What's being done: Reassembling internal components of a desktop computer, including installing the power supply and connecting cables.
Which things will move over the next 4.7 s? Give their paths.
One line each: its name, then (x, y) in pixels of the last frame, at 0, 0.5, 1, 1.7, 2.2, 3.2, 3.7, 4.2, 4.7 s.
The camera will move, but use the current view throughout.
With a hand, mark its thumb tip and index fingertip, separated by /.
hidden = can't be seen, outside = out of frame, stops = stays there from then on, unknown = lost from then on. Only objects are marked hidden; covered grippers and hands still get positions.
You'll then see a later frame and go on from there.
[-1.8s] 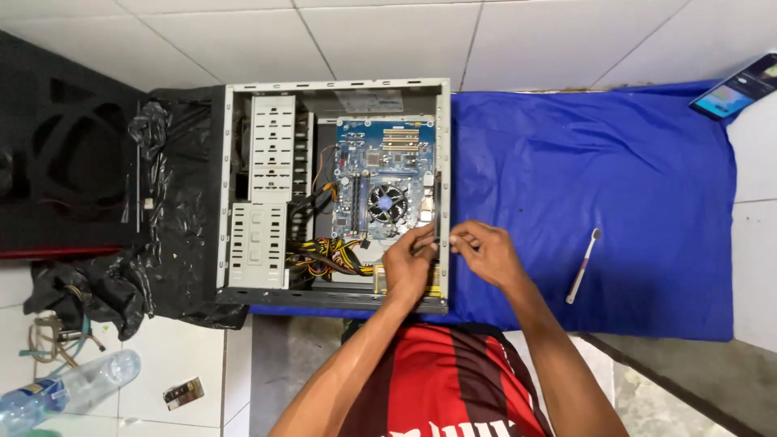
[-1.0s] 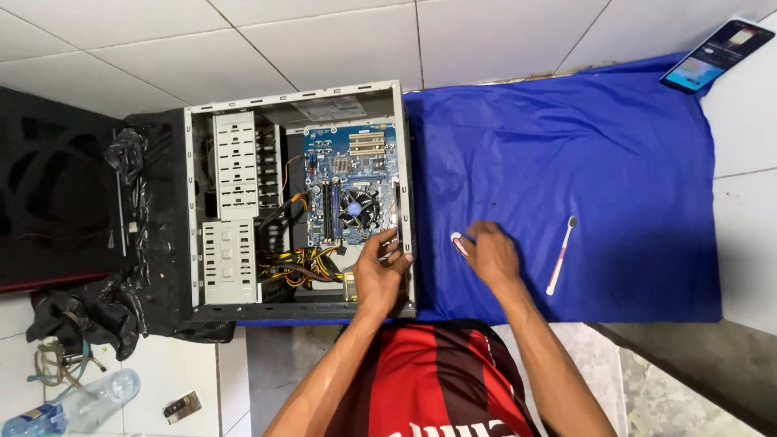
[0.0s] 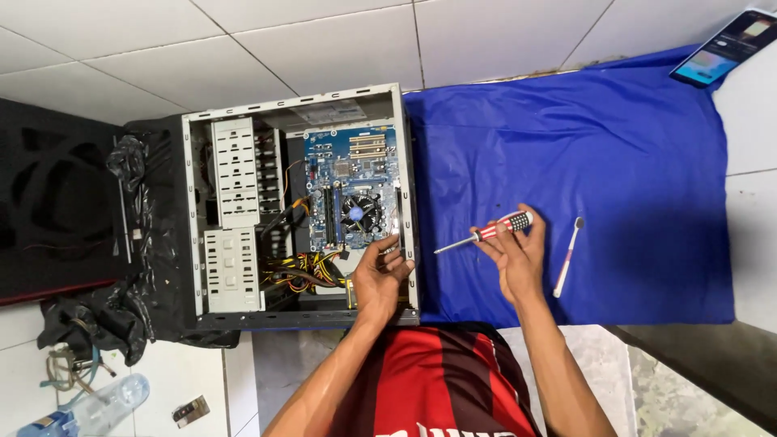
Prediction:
screwdriver with stars-and-stripes handle: (486, 232) (470, 237) (468, 238) (468, 233) (467, 234) (464, 240) stops
left hand: (415, 264)/(398, 237) (416, 261)/(398, 236) (415, 261)/(399, 235) (416, 262)/(399, 235) (416, 262)/(399, 235) (413, 263)/(396, 236) (415, 262)/(398, 235) (402, 252)/(395, 234) (400, 250)/(397, 234)
right hand: (501, 225)/(523, 207) (486, 230)/(510, 219) (485, 233)/(509, 221) (504, 227)/(515, 204) (497, 225)/(496, 216) (488, 249)/(495, 224) (489, 237)/(490, 240) (489, 234)/(482, 235) (481, 241)/(481, 240)

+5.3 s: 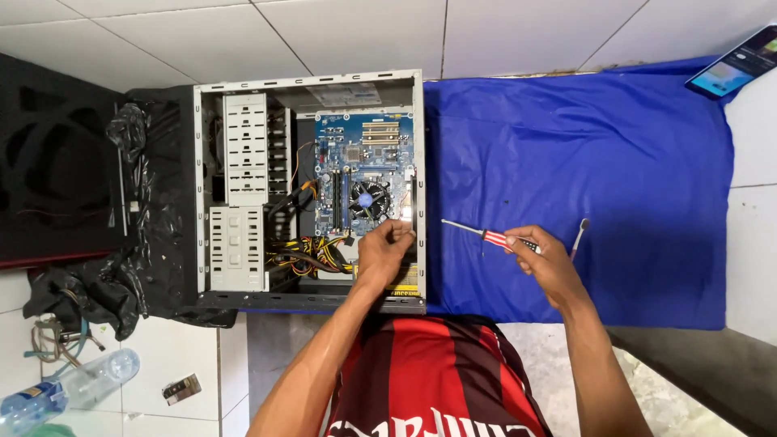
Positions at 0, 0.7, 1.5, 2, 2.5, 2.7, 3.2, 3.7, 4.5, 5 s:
screwdriver with stars-and-stripes handle: (490, 237) (479, 237) (469, 240) stops
black case side panel with fan: (57, 164) (57, 164) (57, 164) outside outside outside outside outside outside outside
left hand: (415, 237)/(411, 232) (407, 193)/(404, 176) (257, 243)/(249, 222) outside outside outside outside outside (13, 167)/(31, 161) (33, 239)/outside
right hand: (508, 240)/(505, 235) (483, 252)/(494, 246) (550, 251)/(569, 232) unknown

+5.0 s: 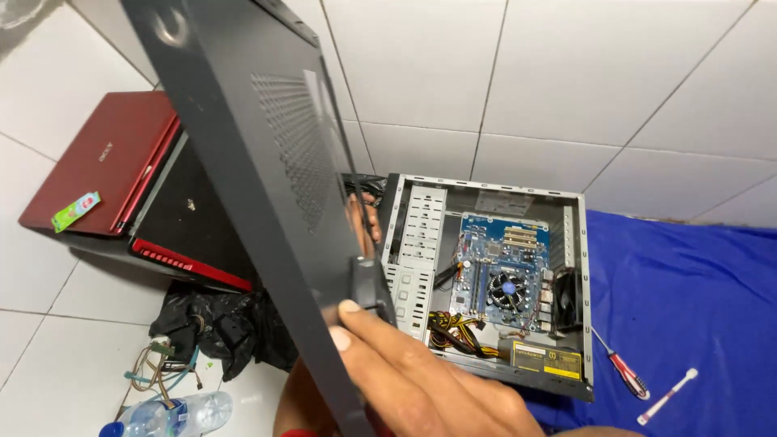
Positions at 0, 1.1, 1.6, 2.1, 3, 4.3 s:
white and pink toothbrush: (668, 396) (668, 396) (668, 396) (668, 396) (673, 423) (599, 380)
black case side panel with fan: (297, 206) (283, 214) (233, 211) (231, 192) (351, 214) (351, 214)
left hand: (362, 263)/(359, 201) (274, 248)/(286, 254) (260, 316)/(253, 310) (248, 283)/(248, 295) (540, 333)/(541, 313) (597, 321)/(567, 296)
right hand: (360, 396)/(340, 333) (213, 166)/(243, 124) (187, 192)/(219, 178) (298, 207)/(306, 200) outside (606, 397)/(594, 378)

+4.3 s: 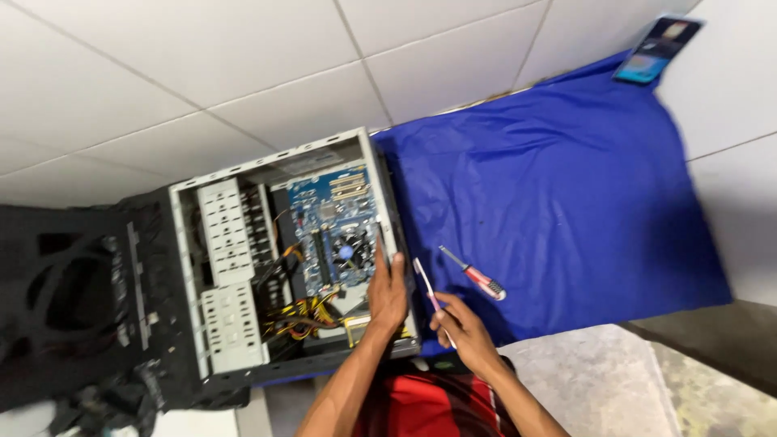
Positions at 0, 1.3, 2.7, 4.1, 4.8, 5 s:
white and pink toothbrush: (433, 300) (455, 339) (422, 224) (424, 257) (423, 269) (419, 271)
left hand: (397, 257)/(377, 235) (394, 327)/(376, 302) (389, 235)/(376, 223) stops
right hand: (440, 316)/(431, 298) (453, 362)/(449, 348) (414, 265)/(407, 249) (424, 297)/(421, 278) (425, 301)/(423, 284) (423, 304)/(419, 285)

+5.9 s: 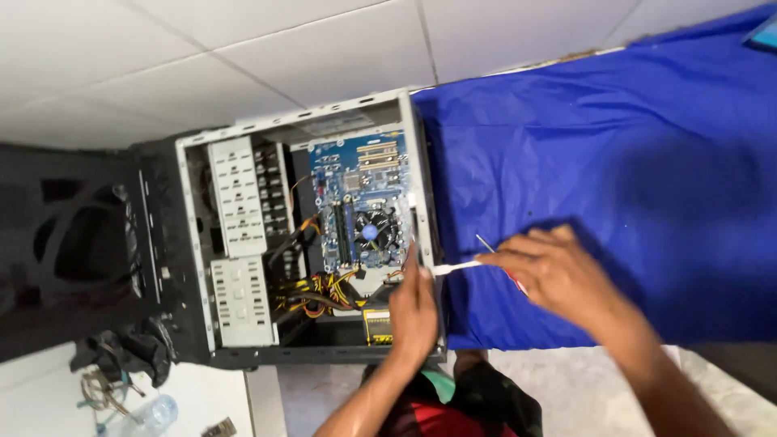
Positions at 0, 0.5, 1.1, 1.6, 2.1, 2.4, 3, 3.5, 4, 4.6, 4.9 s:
white and pink toothbrush: (478, 262) (447, 204) (424, 274) (442, 153) (430, 318) (345, 279) (280, 287) (284, 286) (273, 261) (275, 186) (260, 151)
left hand: (424, 277)/(413, 245) (434, 297)/(417, 259) (403, 286)/(412, 234) (400, 275)/(407, 228) (388, 296)/(412, 259) (316, 278)/(325, 259) (217, 315)/(209, 292) (235, 315)/(239, 311) (227, 320)/(237, 314) (224, 310)/(226, 300) (226, 308)/(224, 292)
right hand: (503, 260)/(477, 259) (482, 219)/(453, 209) (438, 290)/(426, 252) (443, 165)/(455, 172) (441, 350)/(434, 314) (356, 303)/(351, 280) (300, 275)/(282, 282) (303, 288)/(284, 291) (291, 270)/(277, 270) (292, 186)/(280, 187) (280, 148)/(265, 146)

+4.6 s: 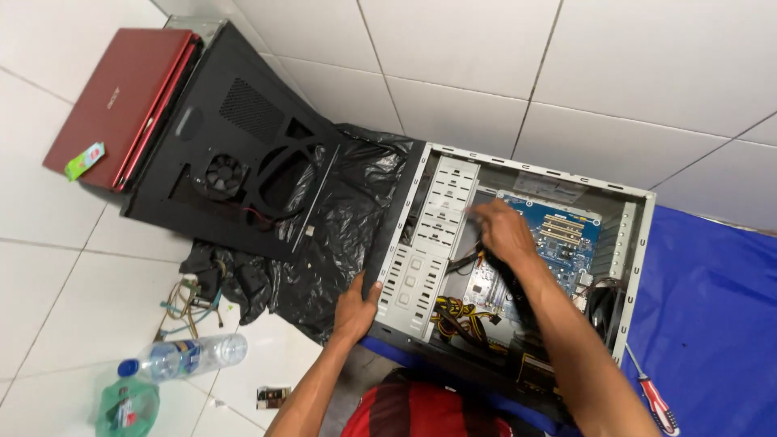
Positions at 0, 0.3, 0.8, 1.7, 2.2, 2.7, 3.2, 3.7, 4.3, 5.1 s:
white and pink toothbrush: (471, 211) (474, 178) (461, 250) (622, 262) (608, 248) (629, 257) (626, 346) (587, 368) (578, 344) (549, 343)
left hand: (378, 285)/(369, 276) (378, 284)/(369, 268) (379, 281)/(371, 263) (380, 279)/(372, 266) (377, 282)/(368, 261) (376, 286)/(367, 266) (380, 282)/(371, 262) (384, 286)/(374, 268) (448, 309)/(435, 286) (541, 374)/(526, 350)
right hand: (486, 220)/(473, 214) (494, 186)/(480, 177) (483, 254)/(469, 246) (638, 260)/(641, 275) (622, 241)/(631, 251) (645, 248)/(651, 260) (656, 364)/(639, 349) (593, 388)/(597, 393) (583, 361)/(590, 356) (555, 359)/(561, 351)

